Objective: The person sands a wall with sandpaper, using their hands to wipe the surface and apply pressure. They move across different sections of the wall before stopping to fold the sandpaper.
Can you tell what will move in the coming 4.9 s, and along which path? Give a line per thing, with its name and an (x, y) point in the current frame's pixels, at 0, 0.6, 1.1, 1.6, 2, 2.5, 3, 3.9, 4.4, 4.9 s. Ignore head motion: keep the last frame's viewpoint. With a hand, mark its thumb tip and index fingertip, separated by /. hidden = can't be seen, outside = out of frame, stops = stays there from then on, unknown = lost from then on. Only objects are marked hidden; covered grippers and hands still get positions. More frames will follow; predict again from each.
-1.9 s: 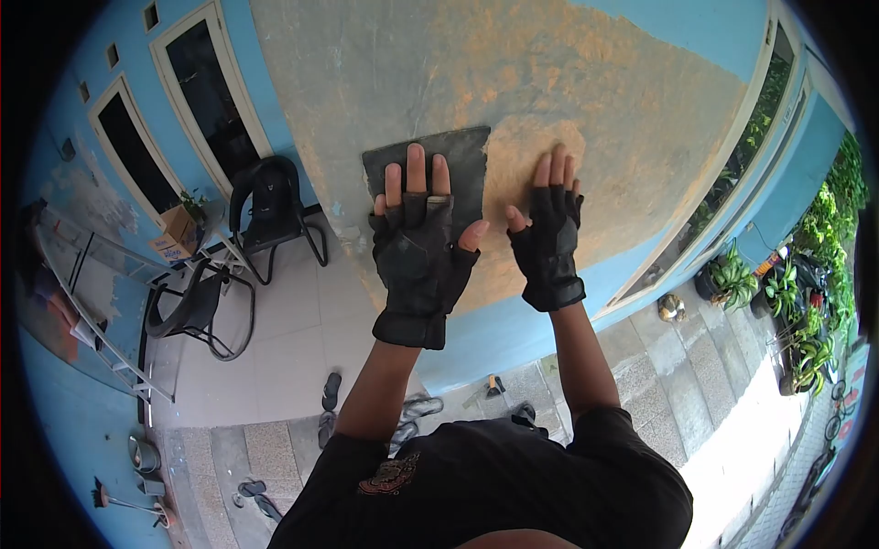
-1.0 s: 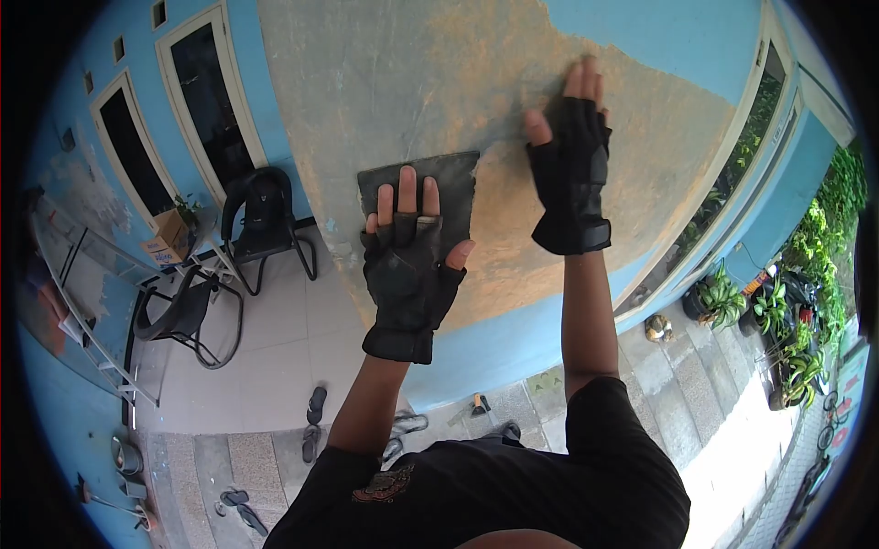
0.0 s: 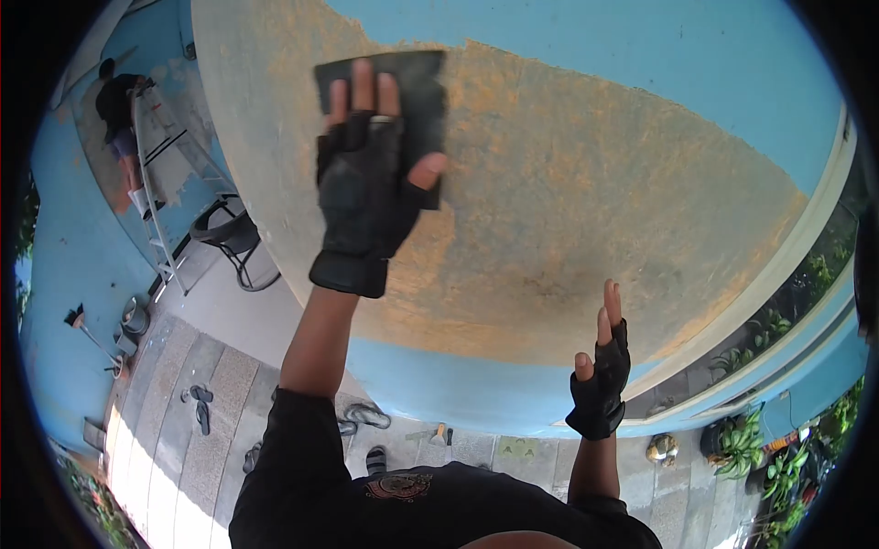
dark sandpaper sheet: (385, 126) (562, 180) (601, 161) (534, 151) (507, 214) (474, 238) (340, 261) (321, 294) (360, 337) (342, 323)
left hand: (450, 158)/(388, 76) (583, 222)/(550, 124) (630, 207)/(608, 118) (578, 175)/(536, 100) (539, 241)/(507, 177) (487, 258)/(478, 213) (359, 260)/(315, 236) (334, 298)/(307, 273) (365, 340)/(345, 321) (333, 325)/(318, 320)
right hand: (581, 352)/(602, 301) (650, 357)/(664, 309) (665, 364)/(679, 307) (689, 361)/(700, 309) (685, 354)/(698, 302) (676, 356)/(683, 294) (658, 353)/(664, 295) (494, 348)/(512, 287) (449, 347)/(477, 288) (469, 356)/(467, 299)

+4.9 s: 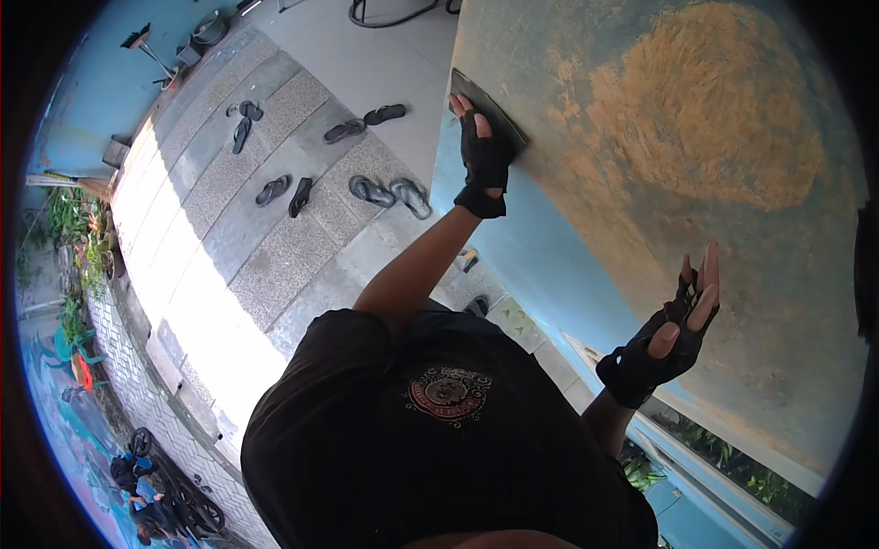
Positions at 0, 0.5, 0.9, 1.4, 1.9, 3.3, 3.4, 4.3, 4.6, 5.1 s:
dark sandpaper sheet: (488, 115) (494, 127) (520, 149) (481, 104) (494, 97) (546, 118) (562, 141) outside stops
left hand: (478, 112)/(455, 92) (463, 111)/(455, 95) (530, 153)/(499, 121) (496, 112)/(474, 93) (515, 95)/(472, 73) (554, 124)/(523, 88) (582, 156)/(535, 105) (537, 24)/outside (529, 17)/outside (538, 39)/outside
right hand: (672, 332)/(723, 277) (664, 348)/(704, 294) (650, 327)/(685, 262) (648, 309)/(684, 238) (668, 317)/(711, 251) (701, 354)/(748, 309) (704, 360)/(749, 316) (630, 267)/(677, 280) (490, 118)/(546, 127) (463, 143)/(510, 142)

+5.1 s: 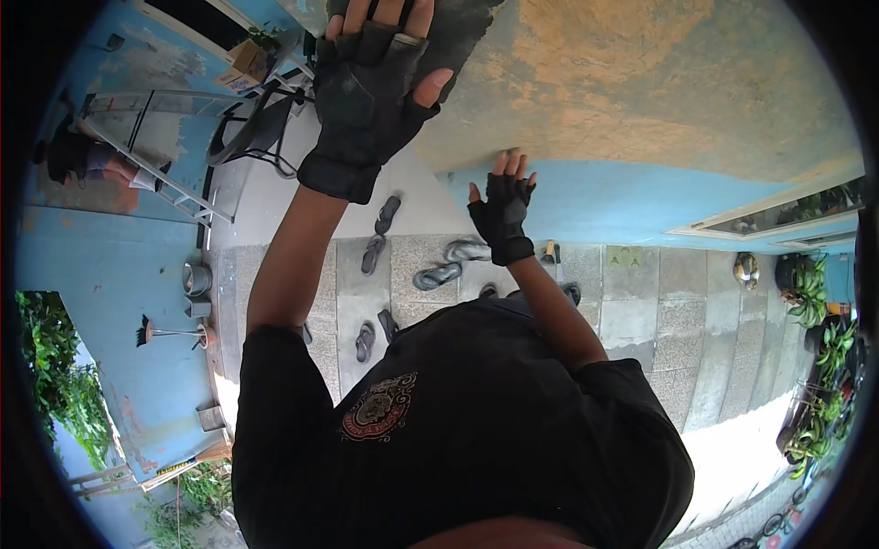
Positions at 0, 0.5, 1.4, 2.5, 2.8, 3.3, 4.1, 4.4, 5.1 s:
dark sandpaper sheet: (419, 27) (536, 131) (608, 143) (592, 143) (611, 146) (533, 142) (477, 150) (450, 157) (463, 139)
left hand: (449, 75)/outside (570, 150)/(503, 113) (629, 140)/(573, 136) (605, 145)/(548, 139) (626, 145)/(566, 143) (564, 140)/(506, 148) (465, 149)/(431, 159) (443, 159)/(423, 149) (475, 137)/(430, 145)
right hand: (472, 186)/(500, 152) (675, 197)/(708, 181) (752, 154)/(783, 111) (771, 185)/(795, 152) (767, 180)/(783, 150) (760, 180)/(783, 151) (723, 178)/(741, 140) (713, 178)/(730, 138) (719, 176)/(738, 139)

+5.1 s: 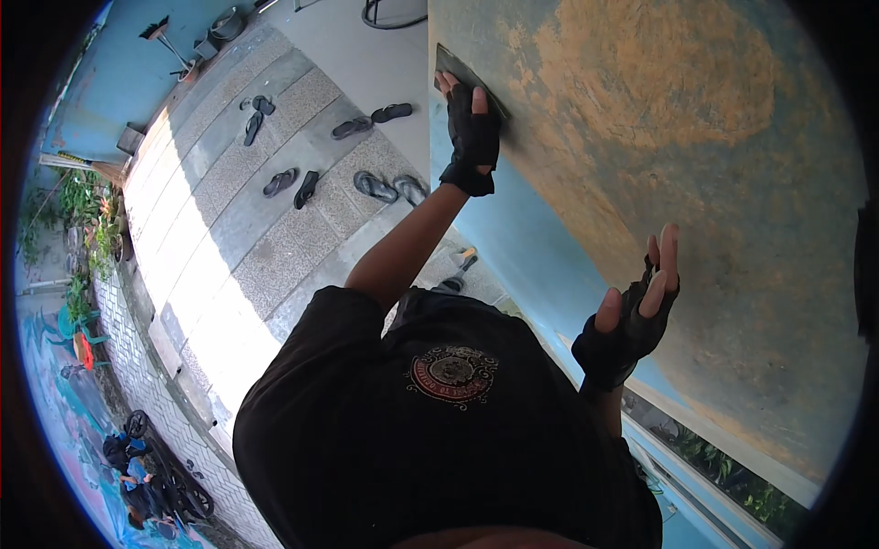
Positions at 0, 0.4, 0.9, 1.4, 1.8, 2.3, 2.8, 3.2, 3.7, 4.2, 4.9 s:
dark sandpaper sheet: (471, 85) (483, 101) (524, 160) (479, 105) (500, 121) (553, 179) (554, 150) (567, 179) (633, 289) (610, 254) (638, 308)
left hand: (478, 88)/(449, 69) (491, 107)/(460, 82) (534, 177)/(503, 130) (516, 136)/(479, 106) (512, 131)/(472, 98) (564, 201)/(535, 142) (574, 183)/(535, 128) (596, 217)/(554, 171) (641, 306)/(615, 252) (613, 263)/(586, 215) (640, 310)/(611, 267)
right hand: (620, 288)/(664, 264) (619, 298)/(668, 277) (619, 307)/(669, 288) (631, 324)/(680, 311) (630, 335)/(678, 323) (627, 339)/(678, 329) (652, 376)/(697, 371) (669, 411)/(706, 413) (674, 435)/(706, 441) (682, 439)/(713, 443) (691, 434)/(721, 439)

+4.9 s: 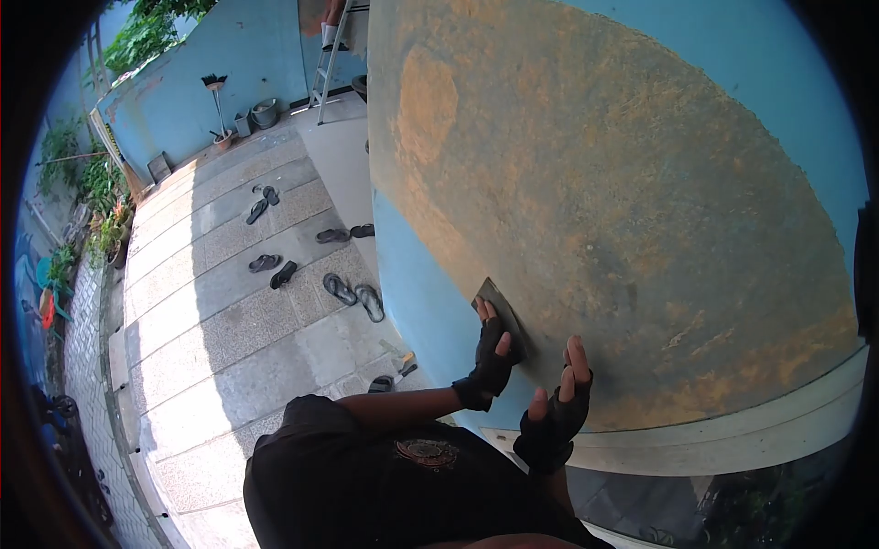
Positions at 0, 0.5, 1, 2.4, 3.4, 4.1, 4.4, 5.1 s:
dark sandpaper sheet: (501, 321) (473, 283) (474, 287) (403, 188) (399, 180) (469, 263) (517, 332) (552, 386)
left hand: (498, 316)/(474, 288) (494, 308)/(470, 283) (471, 288)/(448, 269) (406, 190)/(391, 180) (398, 181)/(385, 170) (463, 269)/(456, 243) (524, 349)/(503, 305) (554, 400)/(531, 357)
right hand: (547, 389)/(571, 365) (555, 393)/(580, 366) (550, 392)/(575, 367) (445, 270)/(455, 230) (423, 255)/(427, 211) (528, 392)/(543, 364) (552, 439)/(572, 416) (579, 487)/(608, 468)

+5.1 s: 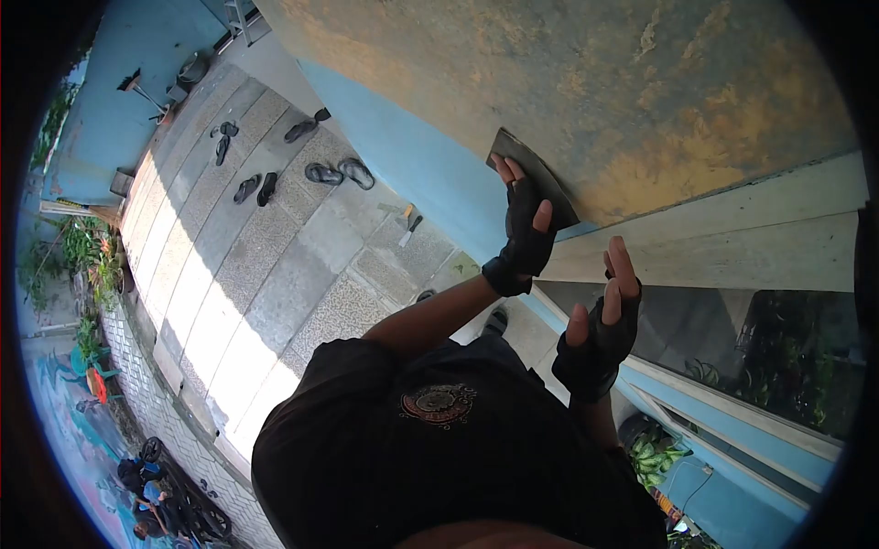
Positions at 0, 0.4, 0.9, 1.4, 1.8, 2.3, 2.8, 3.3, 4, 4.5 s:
dark sandpaper sheet: (533, 180) (558, 193) (560, 187) (531, 175) (485, 139) (361, 30) (352, 57) (365, 77) (321, 46) (371, 79)
left hand: (539, 195)/(499, 151) (565, 218)/(523, 169) (575, 208)/(526, 170) (538, 185)/(495, 155) (521, 168)/(479, 135) (364, 38)/(336, 17) (379, 73)/(351, 50) (363, 84)/(349, 66) (318, 48)/(308, 43) (368, 85)/(360, 68)
right hand: (588, 307)/(619, 273) (636, 333)/(659, 312) (668, 359)/(702, 349) (666, 352)/(697, 339) (642, 344)/(662, 327) (556, 234)/(575, 195) (470, 172)/(470, 111) (441, 134)/(426, 80) (396, 127)/(371, 76) (412, 122)/(406, 70)

